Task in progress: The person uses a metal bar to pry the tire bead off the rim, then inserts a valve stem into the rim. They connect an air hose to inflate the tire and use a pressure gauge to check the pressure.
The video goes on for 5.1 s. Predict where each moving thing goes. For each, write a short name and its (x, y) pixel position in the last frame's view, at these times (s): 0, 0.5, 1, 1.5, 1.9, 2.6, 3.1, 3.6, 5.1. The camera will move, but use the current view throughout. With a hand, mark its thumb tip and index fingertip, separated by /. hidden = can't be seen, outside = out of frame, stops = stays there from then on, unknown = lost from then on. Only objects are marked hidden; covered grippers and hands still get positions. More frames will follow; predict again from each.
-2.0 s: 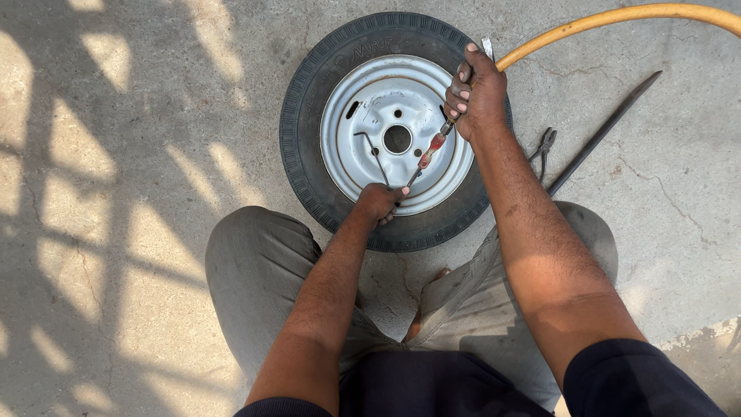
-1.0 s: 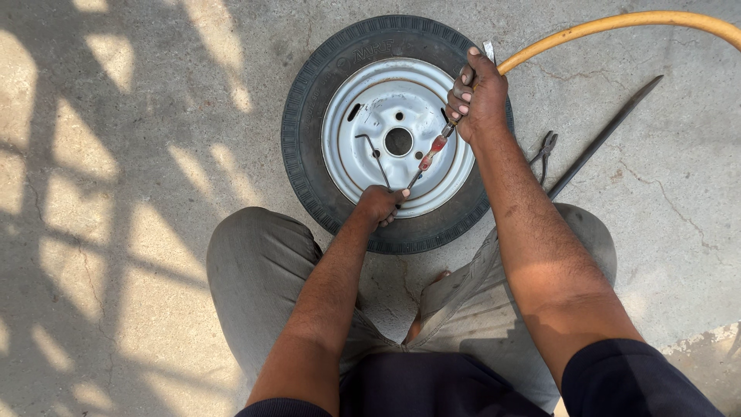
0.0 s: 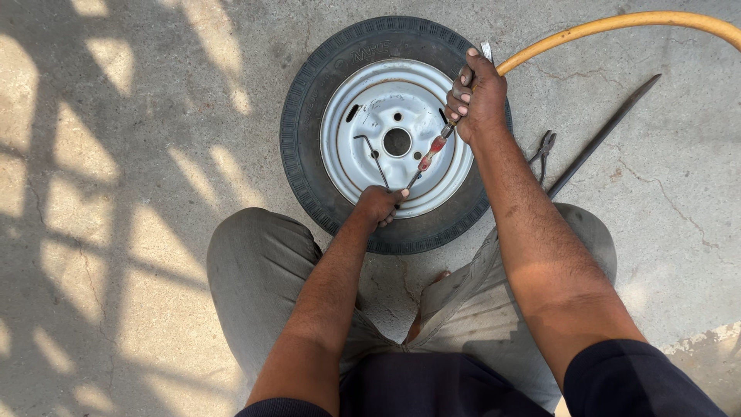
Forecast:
right hand: (475, 49)/(469, 78) (475, 50)/(469, 78) (473, 49)/(468, 77) (464, 47)/(460, 75) (458, 47)/(455, 76) stops

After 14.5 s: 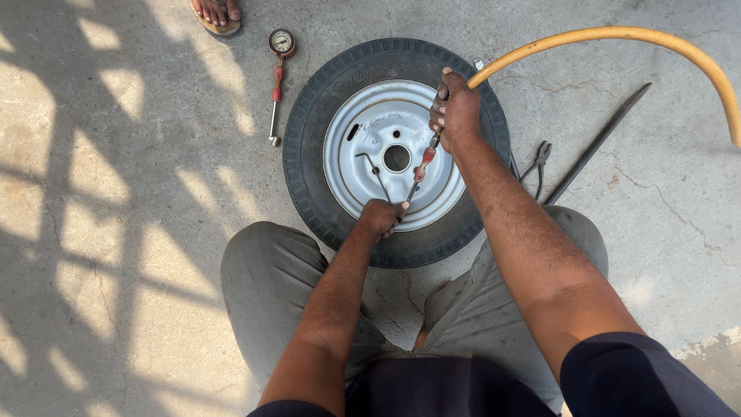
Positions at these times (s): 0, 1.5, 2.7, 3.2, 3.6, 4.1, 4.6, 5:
yellow air hose with red inflator chuck: (428, 154) (429, 154) (466, 181) stops
dial pressure gauge with red handle: (277, 85) (277, 85) (274, 83) (272, 67) (385, 110) (381, 178) (384, 166) (387, 157)
left hand: (409, 204)/(401, 219) (408, 204)/(400, 219) (279, 128)/(264, 127) (289, 122)/(288, 122) (398, 172)/(398, 170) (407, 203)/(392, 204) stops
right hand: (448, 70)/(447, 94) (448, 71)/(447, 93) (503, 154)/(531, 143) (391, 152)/(395, 144) (370, 111)/(382, 118) (373, 190)/(392, 188) (377, 177)/(392, 176) (379, 166)/(387, 169)

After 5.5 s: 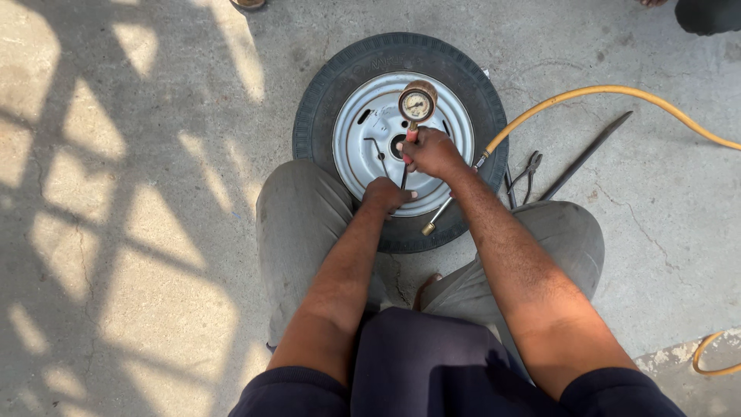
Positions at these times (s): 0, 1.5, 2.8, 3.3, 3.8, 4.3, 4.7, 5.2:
yellow air hose with red inflator chuck: (474, 170) (437, 140) (431, 141) (430, 142) (431, 142) (448, 128) (443, 72) (443, 72)
dial pressure gauge with red handle: (411, 137) (463, 111) (450, 110) (451, 110) (454, 110) (506, 118) (532, 179) (522, 185)
left hand: (412, 198)/(396, 201) (418, 193)/(395, 205) (415, 194)/(399, 203) (415, 195)/(399, 204) (414, 195)/(398, 204) (404, 171)/(389, 178) (395, 143)/(378, 132) (394, 157)/(385, 160)
right hand: (404, 144)/(411, 149) (447, 116)/(459, 105) (437, 117)/(454, 103) (438, 119)/(455, 103) (438, 119)/(456, 105) (481, 111)/(486, 111) (517, 162)/(520, 164) (499, 180)/(499, 189)

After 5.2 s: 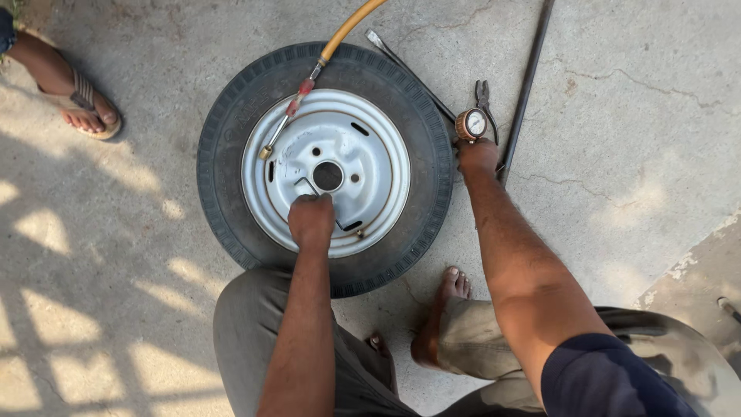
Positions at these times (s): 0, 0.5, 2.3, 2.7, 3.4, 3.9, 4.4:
dial pressure gauge with red handle: (475, 145) (510, 147) hidden outside (399, 248) stops
thin bent metal valve tool: (315, 193) (400, 139) outside hidden hidden hidden hidden
dark metal pliers: (484, 107) (488, 108) outside outside hidden hidden hidden
left hand: (326, 198)/(322, 204) (407, 160)/(414, 153) outside (369, 212)/(358, 212) (289, 196)/(284, 199) (123, 119)/(164, 127) (251, 187)/(216, 183)
right hand: (456, 142)/(463, 150) (498, 128)/(504, 131) (424, 402)/(401, 370) outside/(396, 371) (396, 264)/(358, 230) (391, 254)/(368, 222) (392, 255)/(364, 229)

